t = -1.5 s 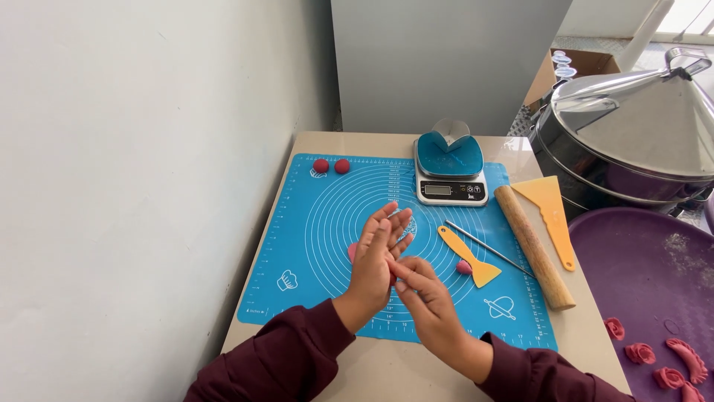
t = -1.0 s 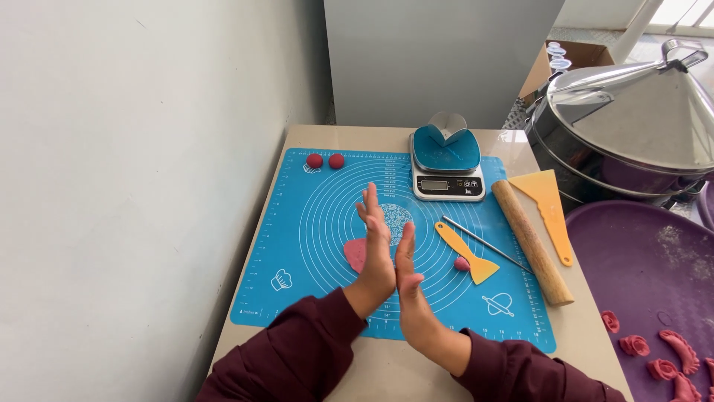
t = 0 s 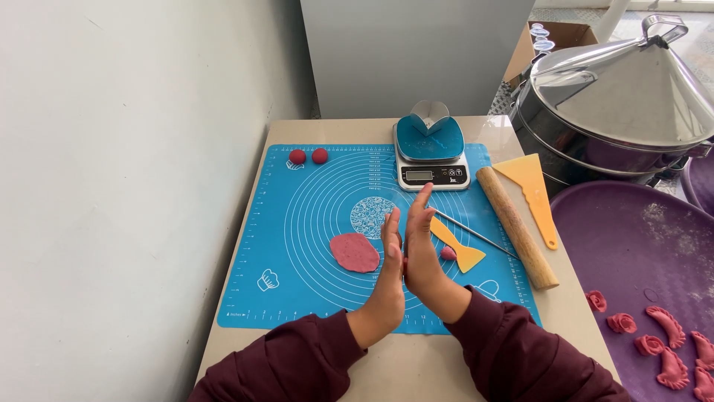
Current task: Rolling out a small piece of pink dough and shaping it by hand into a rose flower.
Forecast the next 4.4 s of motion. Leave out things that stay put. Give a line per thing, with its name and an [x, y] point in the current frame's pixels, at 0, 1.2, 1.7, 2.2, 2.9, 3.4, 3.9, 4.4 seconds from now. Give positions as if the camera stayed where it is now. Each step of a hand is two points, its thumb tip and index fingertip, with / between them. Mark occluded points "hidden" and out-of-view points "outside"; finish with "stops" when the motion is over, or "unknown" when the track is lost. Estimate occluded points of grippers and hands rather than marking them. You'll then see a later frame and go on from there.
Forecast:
flat pink dough sheet: [355, 252] [355, 252] [355, 251] [364, 246] [358, 257] [350, 244] [362, 236] [363, 241]
left hand: [389, 245]/[392, 212] [354, 224]/[354, 209] [354, 238]/[354, 235] [365, 238]/[369, 228] [366, 253]/[383, 244] [351, 240]/[361, 222] [365, 248]/[376, 234] [371, 257]/[373, 240]
right hand: [399, 267]/[392, 218] [382, 237]/[386, 221] [365, 245]/[367, 238] [368, 251]/[367, 248] [371, 254]/[368, 248] [368, 241]/[371, 236] [368, 245]/[371, 227] [370, 242]/[372, 243]

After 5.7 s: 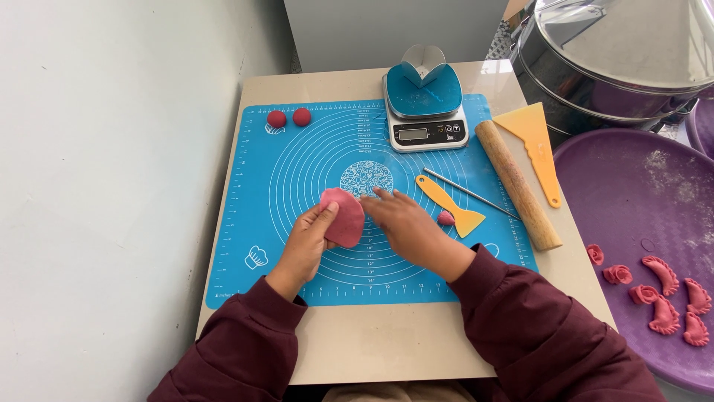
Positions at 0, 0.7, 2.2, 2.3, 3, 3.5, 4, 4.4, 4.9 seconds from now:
flat pink dough sheet: [343, 217] [324, 210] [365, 235] [368, 239] [365, 237] [369, 240] [373, 245] [367, 245] [382, 244]
left hand: [335, 203]/[350, 205] [308, 197]/[324, 194] [336, 216]/[374, 215] [353, 224]/[378, 219] [364, 236]/[374, 220] [364, 235]/[377, 222] [377, 247]/[387, 234] [373, 240]/[382, 228] [386, 260]/[394, 242]
right hand: [384, 221]/[357, 205] [354, 304]/[354, 235] [377, 243]/[372, 236] [373, 244]/[370, 238] [375, 264]/[365, 251] [384, 251]/[378, 251] [386, 246]/[383, 246] [375, 267]/[366, 257] [382, 244]/[380, 235]

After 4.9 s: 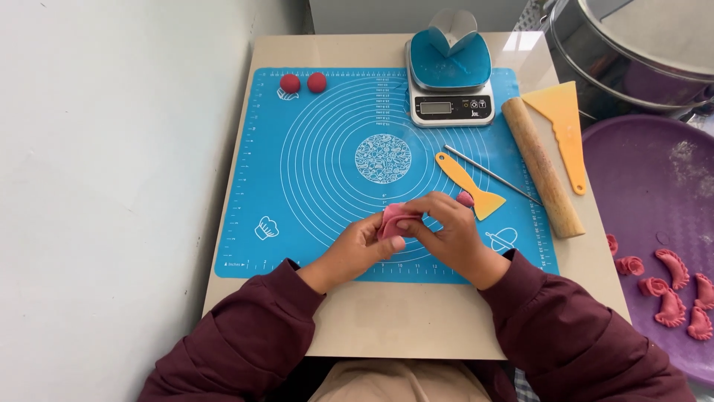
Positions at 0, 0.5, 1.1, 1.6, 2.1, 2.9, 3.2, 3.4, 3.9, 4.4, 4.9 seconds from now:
flat pink dough sheet: [398, 221] [400, 222] [398, 222] [397, 227] [399, 230] [396, 238] [402, 238] [398, 216] [398, 209] [399, 216] [398, 215]
left hand: [403, 237]/[410, 219] [402, 235]/[412, 225] [401, 226]/[410, 212] [408, 239]/[411, 216] [402, 231]/[411, 227] [390, 220]/[409, 214] [397, 232]/[412, 211] [395, 224]/[398, 201] [385, 211]/[390, 195] [386, 216]/[379, 188] [390, 215]/[402, 206]
right hand: [398, 221]/[397, 212] [402, 216]/[391, 201] [404, 221]/[397, 215] [404, 219]/[400, 217] [402, 219]/[395, 215] [403, 230]/[398, 229] [416, 233]/[397, 234] [407, 222]/[399, 184] [404, 217]/[393, 207] [404, 218]/[397, 209] [401, 220]/[397, 199]

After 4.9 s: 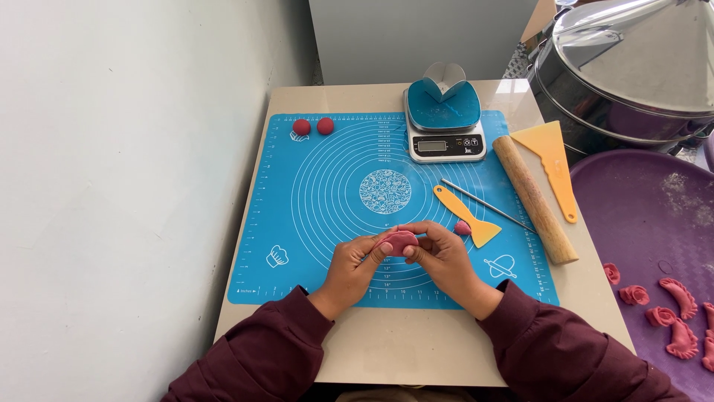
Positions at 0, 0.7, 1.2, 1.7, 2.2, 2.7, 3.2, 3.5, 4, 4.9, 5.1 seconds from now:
flat pink dough sheet: [399, 242] [391, 249] [388, 248] [384, 250] [384, 241] [387, 240] stops
left hand: [391, 241]/[402, 233] [392, 239]/[399, 243] [394, 246]/[392, 226] [396, 245]/[396, 239] [387, 236]/[393, 231] [391, 242]/[390, 234] [394, 247]/[387, 223] [388, 239]/[389, 230] [387, 240]/[388, 231] [396, 246]/[394, 230] [396, 245]/[394, 228]
right hand: [403, 247]/[398, 227] [400, 250]/[398, 247] [398, 246]/[397, 249] [398, 244]/[394, 243] [403, 239]/[396, 224] [407, 236]/[399, 229] [406, 237]/[402, 242] [406, 237]/[400, 225] [409, 232]/[401, 228] [411, 232]/[405, 236] [416, 229]/[409, 203]

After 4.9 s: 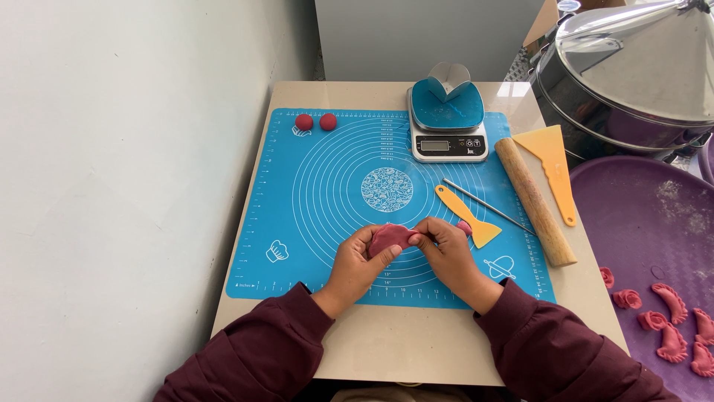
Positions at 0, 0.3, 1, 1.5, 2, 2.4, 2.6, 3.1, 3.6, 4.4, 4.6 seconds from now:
flat pink dough sheet: [392, 239] [393, 237] [400, 247] [400, 252] [400, 252] [404, 252] [405, 255] [401, 263] [401, 256] [396, 251] [389, 242]
left hand: [399, 245]/[397, 229] [399, 243]/[397, 227] [405, 255]/[399, 223] [407, 252]/[408, 240] [408, 258]/[406, 235] [413, 264]/[409, 240] [411, 261]/[411, 249] [415, 273]/[414, 271] [415, 268]/[415, 252] [394, 239]/[405, 237] [380, 229]/[398, 232]
right hand: [413, 231]/[407, 235] [420, 229]/[413, 202] [415, 232]/[404, 220] [410, 236]/[403, 229] [408, 235]/[400, 234] [407, 238]/[404, 242] [411, 238]/[402, 233] [394, 253]/[397, 253] [399, 248]/[398, 245] [414, 234]/[404, 216] [403, 235]/[399, 219]

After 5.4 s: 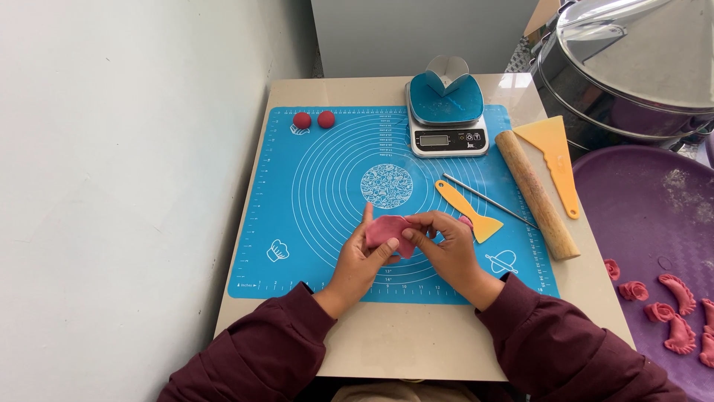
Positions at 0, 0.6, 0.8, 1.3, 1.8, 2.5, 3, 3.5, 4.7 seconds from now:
left hand: [396, 240]/[382, 208] [398, 240]/[401, 226] [399, 242]/[401, 232] [397, 243]/[391, 218] [398, 243]/[399, 227] [399, 244]/[397, 231] [400, 246]/[402, 230] [400, 246]/[402, 234] [380, 228]/[392, 221]
right hand: [405, 230]/[403, 220] [403, 235]/[401, 231] [401, 237]/[400, 230] [405, 235]/[402, 230] [402, 237]/[399, 230] [403, 238]/[398, 229] [404, 240]/[397, 240] [406, 240]/[401, 243] [408, 228]/[400, 226]

